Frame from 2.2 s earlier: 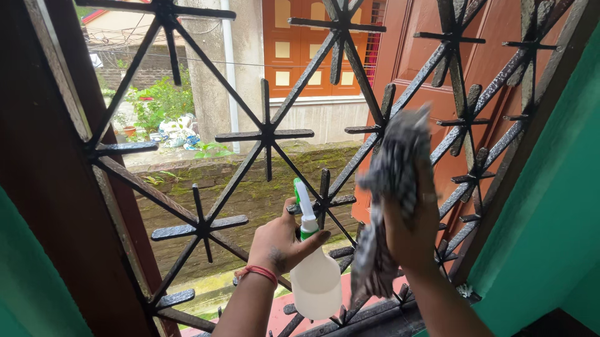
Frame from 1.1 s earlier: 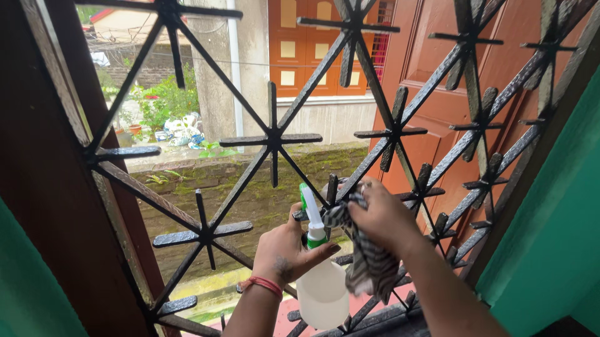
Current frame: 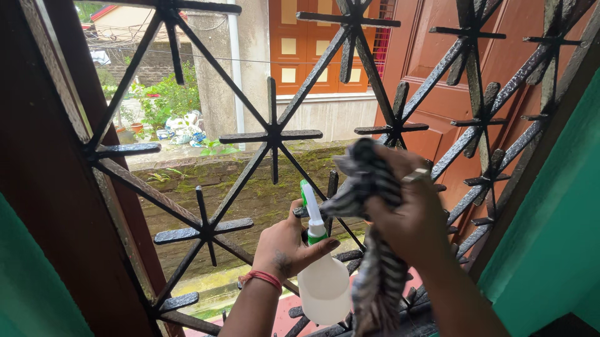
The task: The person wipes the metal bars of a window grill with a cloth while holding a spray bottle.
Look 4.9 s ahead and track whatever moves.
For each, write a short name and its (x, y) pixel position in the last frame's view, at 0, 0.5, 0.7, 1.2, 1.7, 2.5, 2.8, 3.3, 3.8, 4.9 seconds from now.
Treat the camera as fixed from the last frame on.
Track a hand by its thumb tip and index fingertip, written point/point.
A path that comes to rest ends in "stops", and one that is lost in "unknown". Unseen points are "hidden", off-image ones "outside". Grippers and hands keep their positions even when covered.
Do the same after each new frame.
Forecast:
black and white checked cloth: (375, 225) (349, 224) (359, 259) (377, 212) (352, 254) (369, 252) (369, 247) (352, 251) (397, 279) (353, 212)
left hand: (339, 243)/(303, 199) (338, 242)/(305, 198) (340, 242)/(305, 197) (336, 243)/(303, 195) (341, 244)/(300, 195) (339, 244)/(302, 194) (340, 244)/(302, 197) (340, 241)/(303, 195) (340, 239)/(308, 195) (339, 241)/(309, 224)
right hand: (373, 201)/(380, 155) (350, 239)/(331, 213) (359, 264)/(346, 240) (386, 169)/(398, 135) (350, 240)/(358, 203) (350, 206)/(348, 190) (343, 193)/(341, 193) (354, 192)/(360, 185) (385, 246)/(377, 218) (344, 243)/(352, 198)

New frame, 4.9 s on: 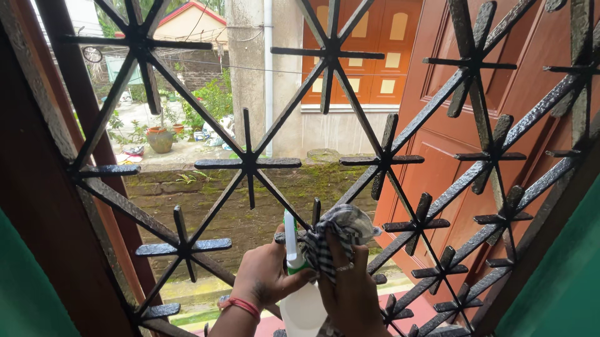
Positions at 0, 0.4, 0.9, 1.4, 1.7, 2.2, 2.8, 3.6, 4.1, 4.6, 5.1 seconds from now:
black and white checked cloth: (334, 243) (328, 240) (345, 236) (329, 254) (331, 258) (339, 228) (353, 252) (360, 266) (329, 280) (358, 247) (330, 286)
left hand: (316, 273)/(292, 251) (305, 280)/(272, 233) (304, 326)/(281, 292) (307, 316)/(280, 293) (313, 284)/(285, 270) (319, 251)/(270, 217) (305, 260)/(294, 219) (308, 257)/(301, 228) stops
right hand: (322, 275)/(333, 229) (319, 277)/(334, 232) (341, 250)/(353, 217) (328, 242)/(341, 204) (329, 250)/(341, 211) (325, 255)/(335, 214) (345, 211)/(357, 180) (370, 239)/(377, 209) (328, 261)/(326, 223) (374, 199)/(372, 164) (318, 267)/(323, 223)

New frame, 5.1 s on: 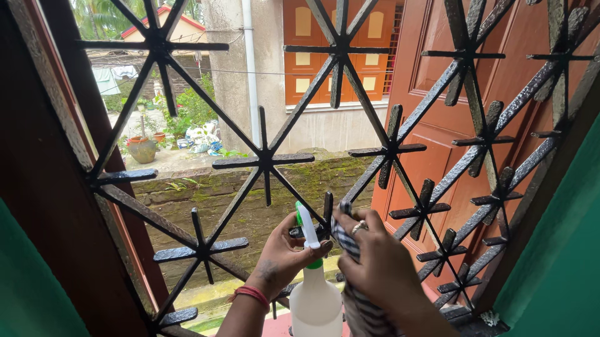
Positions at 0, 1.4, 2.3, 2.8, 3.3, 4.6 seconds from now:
black and white checked cloth: (352, 271) (346, 260) (359, 266) (352, 260) (391, 249) (377, 227)
right hand: (339, 254)/(339, 213) (350, 225)/(359, 189) (349, 216)/(359, 200) (347, 240)/(367, 209) (395, 218)/(423, 194) (374, 190)/(394, 165)

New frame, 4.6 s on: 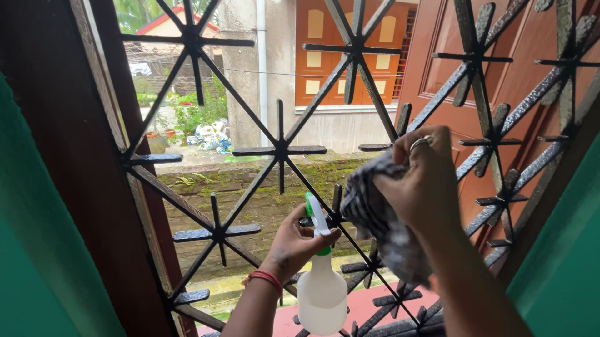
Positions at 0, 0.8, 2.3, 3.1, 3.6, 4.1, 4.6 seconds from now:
black and white checked cloth: (382, 215) (357, 205) (370, 173) (358, 208) (363, 272) (346, 211) (374, 262)
left hand: (337, 235)/(325, 212) (336, 237)/(324, 213) (331, 233)/(313, 216) stops
right hand: (381, 181)/(400, 158) (346, 233)/(348, 198) (361, 179)/(376, 138) (368, 204)/(377, 170) (363, 273)/(374, 248) (342, 223)/(351, 185) (387, 250)/(389, 225)

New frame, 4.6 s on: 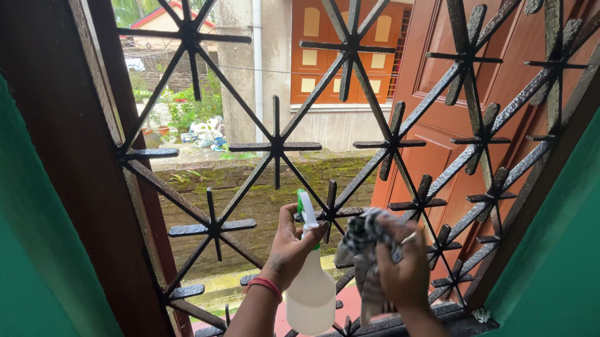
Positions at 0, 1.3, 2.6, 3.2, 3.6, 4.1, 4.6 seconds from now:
black and white checked cloth: (367, 253) (347, 273) (355, 205) (347, 273) (346, 208) (348, 274) (369, 246)
right hand: (380, 240)/(383, 216) (337, 280)/(334, 248) (356, 199)/(366, 172) (350, 265)/(357, 245) (344, 204)/(360, 181) (349, 269)/(355, 246) (367, 234)/(375, 221)

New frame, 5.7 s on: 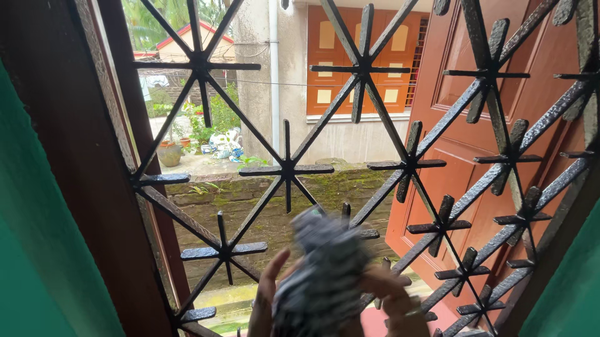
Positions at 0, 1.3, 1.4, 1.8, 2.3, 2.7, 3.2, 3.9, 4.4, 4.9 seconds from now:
white spray bottle with green nozzle: hidden (419, 322) (425, 323) (453, 329) outside (418, 331) (401, 331) (378, 277) (356, 287) (350, 286)
black and white checked cloth: (323, 276) (305, 244) (314, 239) (319, 249) (320, 248) (320, 250) (320, 252) (320, 250) (328, 251) (337, 252)
left hand: (302, 270)/(287, 257) (317, 256)/(304, 230) (327, 247)/(315, 220) (332, 249)/(323, 227) (333, 247)/(321, 225) (333, 247)/(321, 226) (333, 246)/(320, 227) (331, 247)/(319, 227) (326, 249)/(314, 228) (331, 264)/(334, 228)
right hand: (359, 284)/(372, 242) (407, 318)/(418, 246) (416, 317)/(426, 247) (427, 319)/(444, 279) (436, 333)/(462, 296) (405, 315)/(416, 278) (395, 308)/(408, 279) (384, 240)/(400, 219) (361, 233)/(368, 211) (374, 228)/(368, 210)

